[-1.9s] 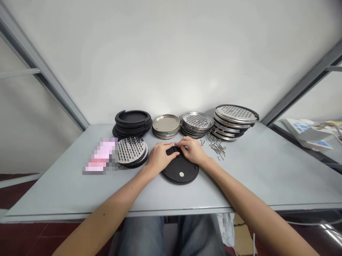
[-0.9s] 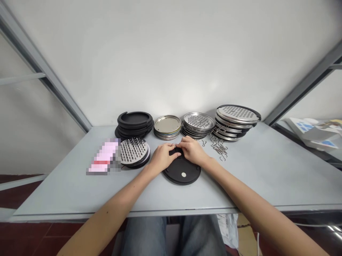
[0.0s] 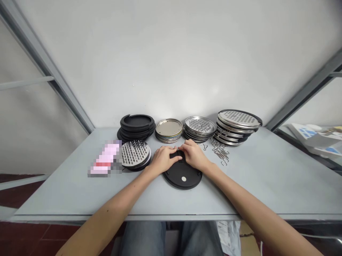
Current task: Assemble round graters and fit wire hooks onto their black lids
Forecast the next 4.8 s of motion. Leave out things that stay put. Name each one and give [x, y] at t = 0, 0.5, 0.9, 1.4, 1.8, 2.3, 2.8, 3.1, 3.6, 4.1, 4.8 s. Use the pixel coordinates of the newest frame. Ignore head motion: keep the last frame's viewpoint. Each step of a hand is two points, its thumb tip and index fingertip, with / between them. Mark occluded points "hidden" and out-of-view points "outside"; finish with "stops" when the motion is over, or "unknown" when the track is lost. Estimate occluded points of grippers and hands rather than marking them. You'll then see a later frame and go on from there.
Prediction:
left hand: [181, 158]/[179, 149] [180, 158]/[180, 149] [181, 158]/[180, 147] [181, 159]/[178, 147] [181, 158]/[178, 148] [181, 159]/[179, 148] [181, 160]/[179, 150] [181, 160]/[181, 150] [182, 159]/[183, 150] [182, 159]/[178, 144] [184, 176]/[179, 145]

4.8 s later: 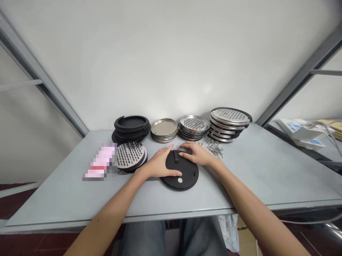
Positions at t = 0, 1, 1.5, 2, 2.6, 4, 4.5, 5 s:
round grater with black lid and wire hook: [180, 170] [183, 147] [181, 147] [224, 108] [231, 111] [231, 106] [233, 110] [233, 110]
left hand: [179, 175]/[174, 145] [173, 148]/[173, 143] [171, 146]/[174, 149] [165, 140]/[176, 151] [169, 143]/[178, 154] [170, 145]/[178, 155] [171, 146]/[179, 156] [175, 152]/[178, 158]
right hand: [180, 154]/[178, 148] [190, 140]/[186, 137] [189, 137]/[185, 138] [229, 116]/[230, 105] [238, 116]/[232, 109] [231, 119]/[227, 112] [229, 121]/[228, 110] [219, 127]/[217, 116]

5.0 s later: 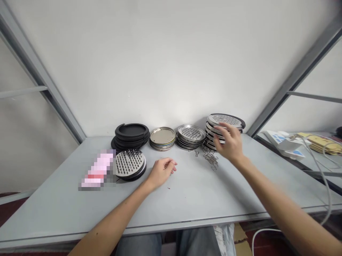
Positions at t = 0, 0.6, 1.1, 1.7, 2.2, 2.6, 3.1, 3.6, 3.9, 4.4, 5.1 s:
plain round silver tray: [162, 135] [162, 135] [162, 135] [162, 135] [162, 135] [162, 135] [162, 135] [162, 135] [162, 135] [164, 137] [188, 163]
left hand: [175, 161]/[177, 166] [170, 168]/[169, 160] [170, 170]/[170, 161] [170, 169]/[170, 162] [170, 170]/[170, 163] [170, 170]/[171, 164] [170, 170]/[171, 164] [170, 170]/[170, 162] [170, 170]/[170, 162] [170, 170]/[170, 162] [167, 163]/[170, 159]
right hand: [214, 137]/[212, 127] [177, 163]/[173, 156] [177, 163]/[173, 157] [177, 163]/[173, 157] [186, 150]/[182, 145] [195, 144]/[191, 139] [194, 143]/[191, 138] [174, 147]/[165, 139] [169, 144]/[164, 141] [172, 143]/[166, 140] [203, 157]/[200, 160]

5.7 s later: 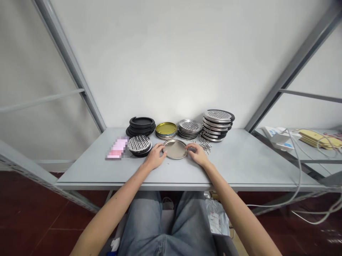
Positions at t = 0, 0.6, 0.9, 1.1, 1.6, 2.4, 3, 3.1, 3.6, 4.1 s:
perforated metal grater disc: [139, 143] [139, 143] [140, 142] [141, 143] [151, 141] [176, 147] [180, 138] [180, 140] [183, 135] [179, 142]
left hand: [166, 152]/[167, 149] [151, 144]/[139, 136] [151, 146]/[139, 135] [150, 147]/[139, 135] [158, 153]/[153, 131] [178, 158]/[175, 137] [176, 158]/[169, 135] [176, 157]/[168, 135] [175, 156]/[170, 140] [171, 152]/[170, 139]
right hand: [190, 152]/[186, 150] [189, 151]/[186, 150] [189, 150]/[185, 150] [189, 150]/[186, 150] [188, 148]/[185, 146] [182, 142]/[181, 144] [190, 138]/[189, 139] [190, 138]/[189, 139] [192, 136]/[192, 135] [188, 139]/[187, 139]

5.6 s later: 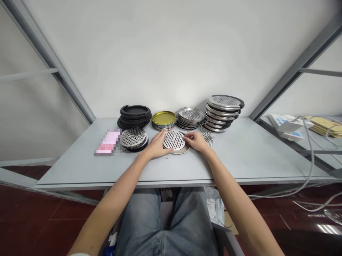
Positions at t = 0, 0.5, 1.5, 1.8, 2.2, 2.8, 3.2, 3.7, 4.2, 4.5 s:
left hand: [173, 150]/[169, 130] [173, 149]/[168, 132] [169, 144]/[168, 138] [168, 143]/[168, 135] [167, 143]/[166, 136] [169, 143]/[167, 138] [169, 143]/[167, 139] [170, 143]/[168, 138] [175, 156]/[171, 136] [171, 151]/[171, 135]

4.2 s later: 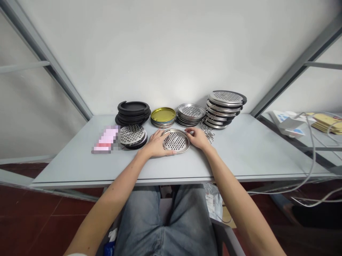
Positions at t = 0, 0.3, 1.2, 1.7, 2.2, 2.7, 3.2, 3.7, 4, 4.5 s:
right hand: [187, 134]/[185, 131] [187, 135]/[183, 133] [181, 136]/[179, 134] [178, 138]/[178, 134] [177, 139]/[177, 134] [177, 137]/[177, 135] [178, 136]/[176, 137] [179, 136]/[177, 138] [180, 134]/[178, 138] [182, 131]/[178, 136]

